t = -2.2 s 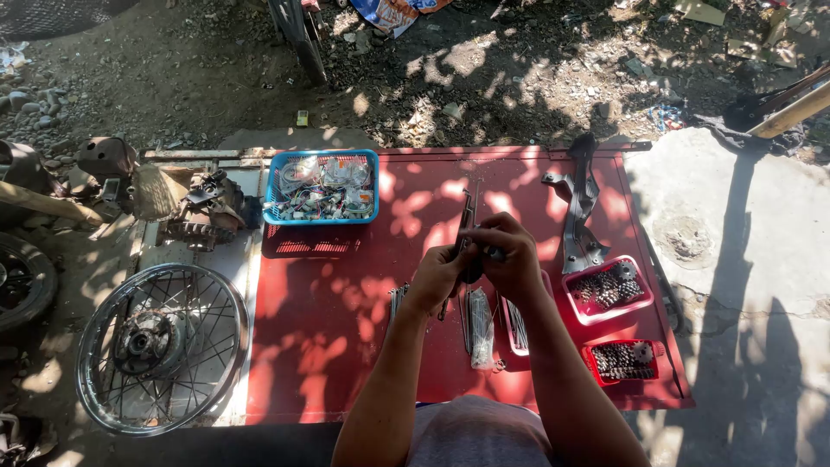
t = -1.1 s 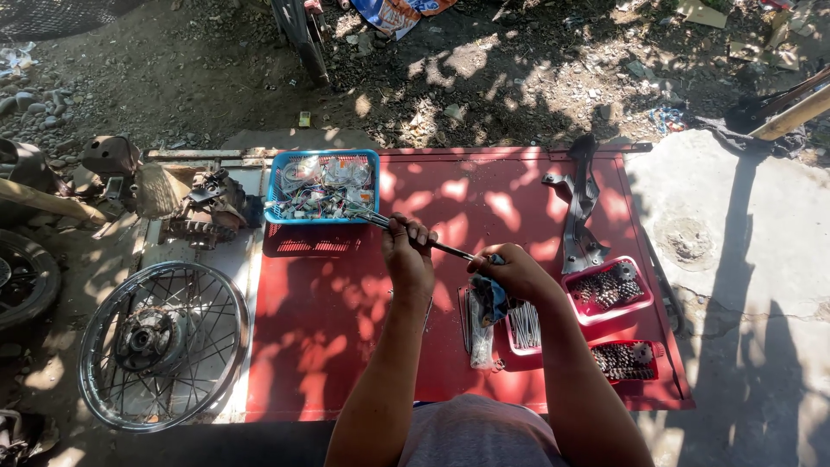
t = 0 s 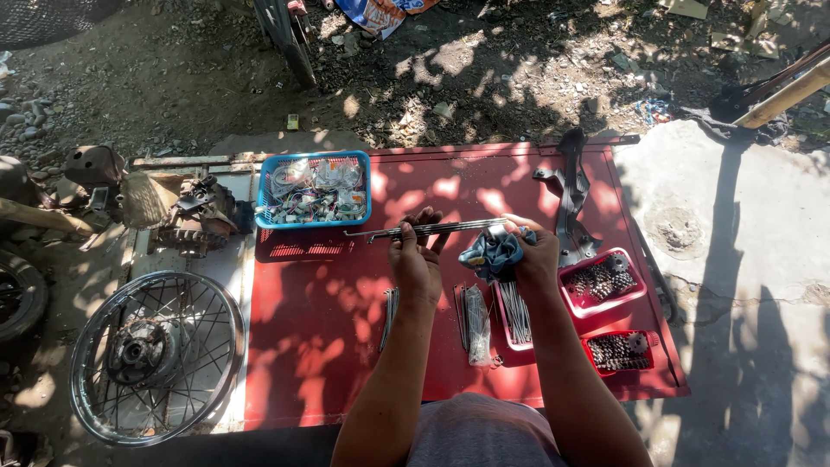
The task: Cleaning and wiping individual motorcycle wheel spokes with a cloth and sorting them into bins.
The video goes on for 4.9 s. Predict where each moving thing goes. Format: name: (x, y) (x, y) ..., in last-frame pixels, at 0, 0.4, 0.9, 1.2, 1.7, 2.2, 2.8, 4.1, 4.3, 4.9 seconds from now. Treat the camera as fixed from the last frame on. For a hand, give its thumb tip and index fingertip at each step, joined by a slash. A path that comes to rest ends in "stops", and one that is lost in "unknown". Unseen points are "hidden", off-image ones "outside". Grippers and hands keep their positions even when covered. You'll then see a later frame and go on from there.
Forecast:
blue cleaning cloth: (495, 253) (524, 245) (528, 247) (495, 262) (490, 259) (486, 266) (467, 299) (470, 298) (465, 298) (467, 311)
handful of metal spokes: (428, 228) (414, 232) (407, 237) (448, 249) (461, 244) (463, 245) (454, 239) (462, 236) stops
left hand: (403, 221)/(413, 218) (387, 221)/(396, 221) (384, 229)/(393, 226) (457, 234)/(472, 241) (475, 237)/(478, 245) (473, 244)/(479, 252) (472, 235)/(472, 231) (472, 238)/(480, 244) (468, 238)/(476, 244) (465, 243)/(482, 246)
right hand: (494, 225)/(495, 217) (534, 213)/(530, 214) (547, 215)/(541, 218) (496, 228)/(495, 230) (495, 223)/(494, 209) (488, 234)/(493, 197) (455, 291)/(452, 279) (461, 271)/(458, 265) (458, 278)/(454, 270) (461, 291)/(449, 267)

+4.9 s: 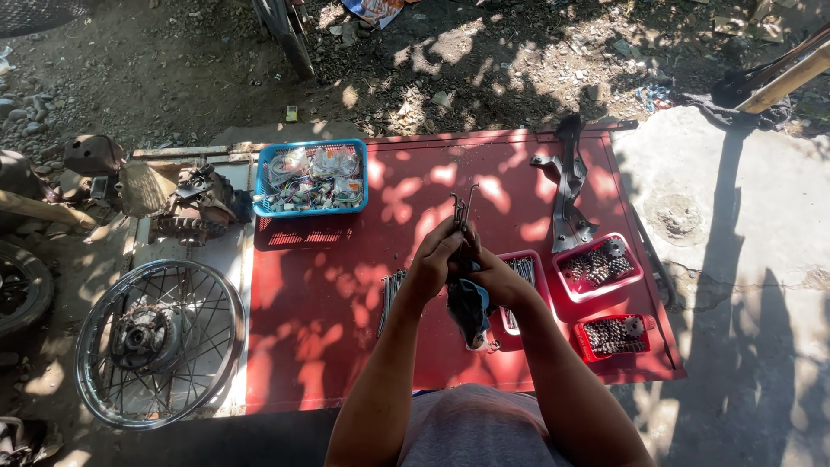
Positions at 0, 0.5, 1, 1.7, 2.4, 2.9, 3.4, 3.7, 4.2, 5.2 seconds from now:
blue cleaning cloth: (468, 302) (479, 316) (493, 275) (476, 271) (489, 262) (475, 271) (480, 274) (490, 265) (478, 285) (485, 267)
handful of metal spokes: (462, 227) (454, 245) (448, 236) (459, 237) (450, 247) (450, 236) (445, 237) (444, 239) (452, 247) (457, 242)
left hand: (465, 232)/(482, 235) (490, 232)/(489, 263) (467, 218)/(474, 252) (472, 243)/(472, 253) (474, 231)/(462, 260) (469, 236)/(478, 232) (463, 226)/(468, 244) (462, 228)/(473, 244) (468, 240)/(480, 248) (468, 239)/(475, 247)
right hand: (462, 282)/(450, 258) (452, 294)/(454, 293) (481, 244)/(486, 244) (473, 224)/(472, 223) (492, 214)/(486, 216) (463, 232)/(460, 226) (463, 247)/(453, 237) (481, 228)/(469, 219) (454, 250)/(451, 242) (472, 234)/(471, 223)

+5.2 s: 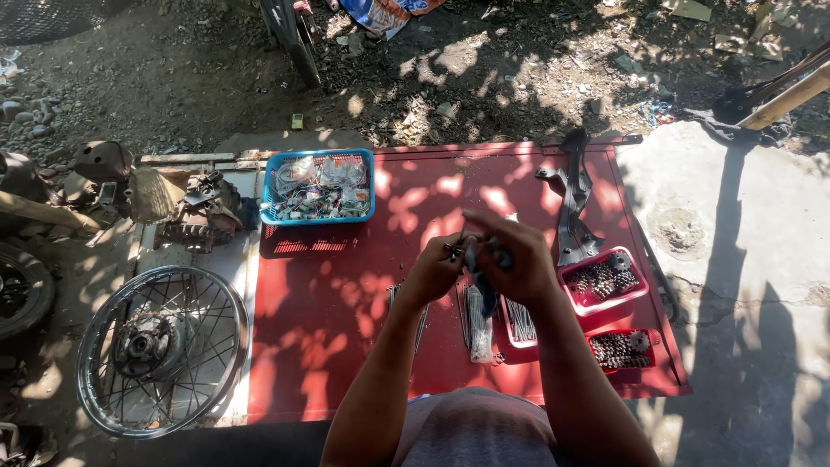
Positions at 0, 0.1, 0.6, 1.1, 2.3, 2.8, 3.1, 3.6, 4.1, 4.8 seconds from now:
blue cleaning cloth: (485, 280) (492, 293) (487, 293) (480, 306) (511, 240) (523, 242) (523, 242) (511, 251) (506, 243) (501, 259)
handful of metal spokes: (456, 253) (456, 254) (432, 243) (438, 249) (466, 271) (491, 271) (500, 275) (489, 282) (445, 308) (428, 300)
left hand: (467, 250)/(474, 259) (470, 254)/(480, 256) (437, 212)/(449, 231) (428, 205)/(443, 203) (485, 276)/(485, 289) (510, 266)/(517, 277) (505, 278)/(509, 293) (495, 284)/(498, 291) (449, 309)/(455, 318) (432, 301)/(437, 313)
right hand: (472, 247)/(471, 236) (467, 260)/(466, 250) (467, 269)/(464, 254) (462, 276)/(465, 283) (516, 225)/(505, 228) (537, 226)/(524, 232) (531, 229)/(521, 230) (521, 238)/(505, 238) (538, 219)/(532, 222) (532, 232)/(529, 223)

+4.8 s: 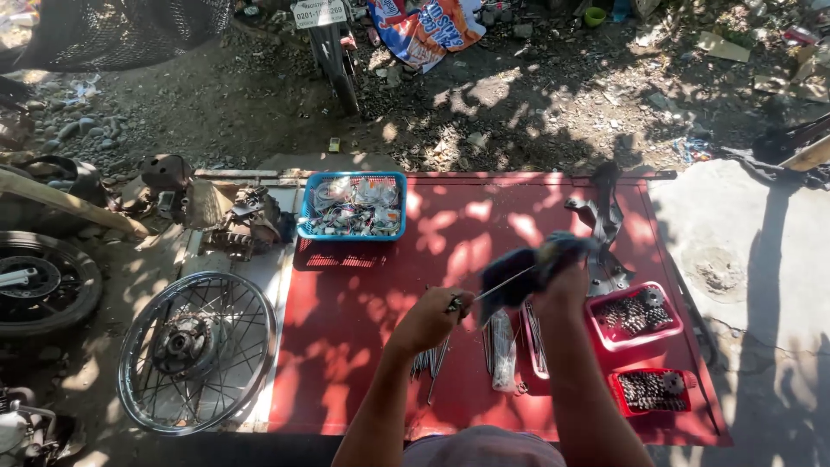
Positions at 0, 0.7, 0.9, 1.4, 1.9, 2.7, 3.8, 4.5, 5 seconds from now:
blue cleaning cloth: (529, 270) (486, 292) (469, 298) (468, 305) (495, 323) (577, 344) (591, 287) (541, 277) (526, 263)
handful of metal spokes: (455, 305) (449, 274) (439, 276) (403, 274) (427, 289) (540, 323) (556, 294) (517, 285) (498, 269)
single metal spoke: (503, 284) (459, 271) (447, 267) (415, 258) (441, 277) (545, 293) hidden hidden hidden
left hand: (459, 307)/(463, 319) (465, 265)/(484, 267) (463, 262)/(467, 281) (436, 257)/(434, 274) (454, 285)/(448, 301) (557, 325)/(554, 332) (567, 300)/(560, 287) (528, 289)/(530, 282) (513, 275)/(514, 256)
right hand: (562, 245)/(559, 236) (486, 278)/(476, 296) (475, 309)/(455, 309) (487, 298)/(471, 272) (508, 292)/(505, 271) (561, 332)/(556, 319) (606, 266)/(591, 261) (535, 284)/(532, 277) (518, 260)/(516, 262)

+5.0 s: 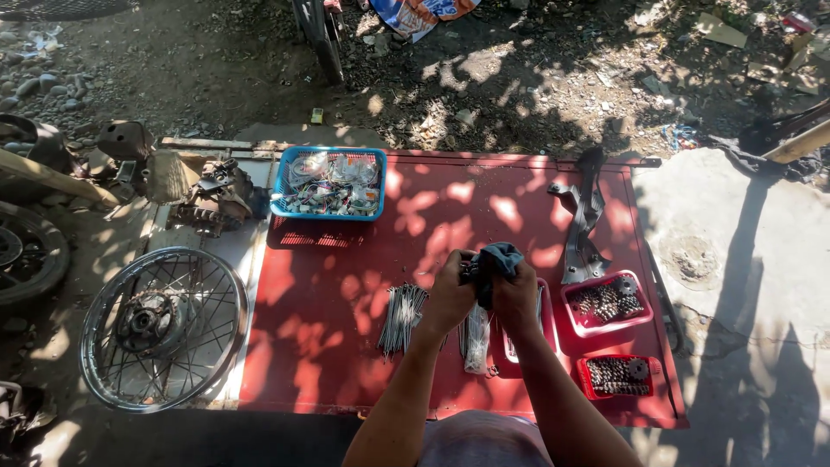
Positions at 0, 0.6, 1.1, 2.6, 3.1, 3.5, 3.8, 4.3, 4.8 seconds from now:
blue cleaning cloth: (492, 266) (475, 274) (473, 269) (516, 258) (503, 262) (511, 258) (538, 259) (544, 266) (576, 255)
handful of metal spokes: (464, 270) hidden hidden (465, 289) (444, 284) (476, 289) (501, 286) (527, 284) (510, 281)
single metal spoke: hidden hidden hidden (488, 274) (479, 258) hidden hidden hidden hidden
left hand: (479, 277)/(481, 257) (472, 278)/(459, 246) (471, 278)/(460, 246) (468, 289)/(468, 305) (459, 276)/(467, 306) (487, 285)/(487, 314) (508, 287)/(501, 310) (532, 287)/(527, 306) (523, 285)/(528, 299)
right hand: (484, 263)/(482, 265) (465, 277)/(466, 264) (459, 271)/(465, 258) (525, 250)/(517, 240) (554, 225)/(536, 228) (517, 263)/(524, 230) (561, 245)/(535, 245) (555, 258)/(544, 269) (623, 232)/(597, 231)

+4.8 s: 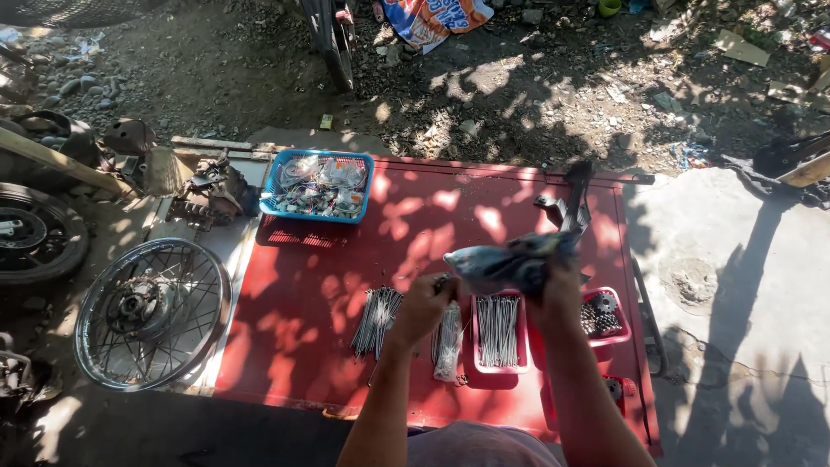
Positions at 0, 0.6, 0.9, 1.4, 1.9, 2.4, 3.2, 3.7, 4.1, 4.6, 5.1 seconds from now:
blue cleaning cloth: (512, 263) (442, 308) (406, 301) (421, 287) (412, 268) (426, 274) (470, 272) (475, 291) (506, 337) (504, 325) (501, 319)
handful of metal spokes: (441, 284) (388, 262) (366, 257) (337, 253) (409, 295) (394, 276) (394, 283) (434, 290) (475, 319) (479, 335) (466, 312)
single metal spoke: hidden (395, 253) (381, 254) (355, 255) (421, 252) hidden hidden (506, 248) (503, 295) hidden hidden
left hand: (454, 290)/(458, 304) (400, 246)/(419, 256) (381, 244)/(392, 262) (341, 233)/(366, 260) (424, 292)/(432, 267) (417, 272)/(398, 295) (419, 282)/(413, 304) (452, 293)/(452, 303) (491, 321)/(484, 338) (496, 338)/(496, 340) (474, 316)/(476, 303)
right hand: (558, 242)/(534, 239) (444, 309)/(433, 314) (399, 309)/(386, 309) (422, 269)/(417, 281) (408, 264)/(402, 268) (424, 259)/(421, 264) (490, 250)/(490, 249) (489, 273)/(489, 249) (495, 319)/(492, 319) (498, 323)/(501, 335) (506, 292)/(499, 292)

